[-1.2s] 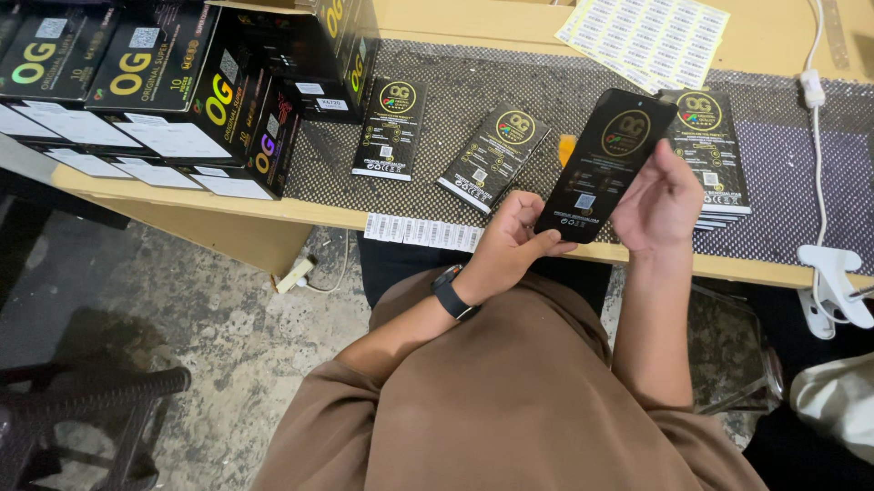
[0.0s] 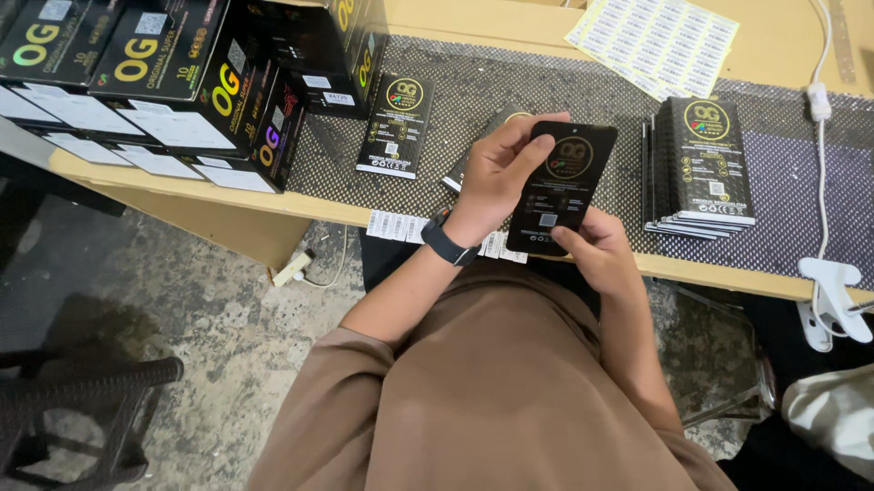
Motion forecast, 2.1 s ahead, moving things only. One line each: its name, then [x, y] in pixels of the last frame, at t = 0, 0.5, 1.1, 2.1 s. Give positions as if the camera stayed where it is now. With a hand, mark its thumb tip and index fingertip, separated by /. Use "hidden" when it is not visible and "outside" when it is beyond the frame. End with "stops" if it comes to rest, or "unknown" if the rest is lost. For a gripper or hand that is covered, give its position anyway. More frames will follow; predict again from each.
phone LCD screen with orange flex cable: [561, 188] [561, 195] [585, 132] [503, 130]
left hand: [546, 136]/[561, 117] [542, 137]/[565, 115] [563, 208]/[569, 153] [502, 225]/[516, 143]
right hand: [553, 230]/[549, 216] [555, 237]/[550, 218] [547, 218]/[571, 166] [551, 257]/[548, 219]

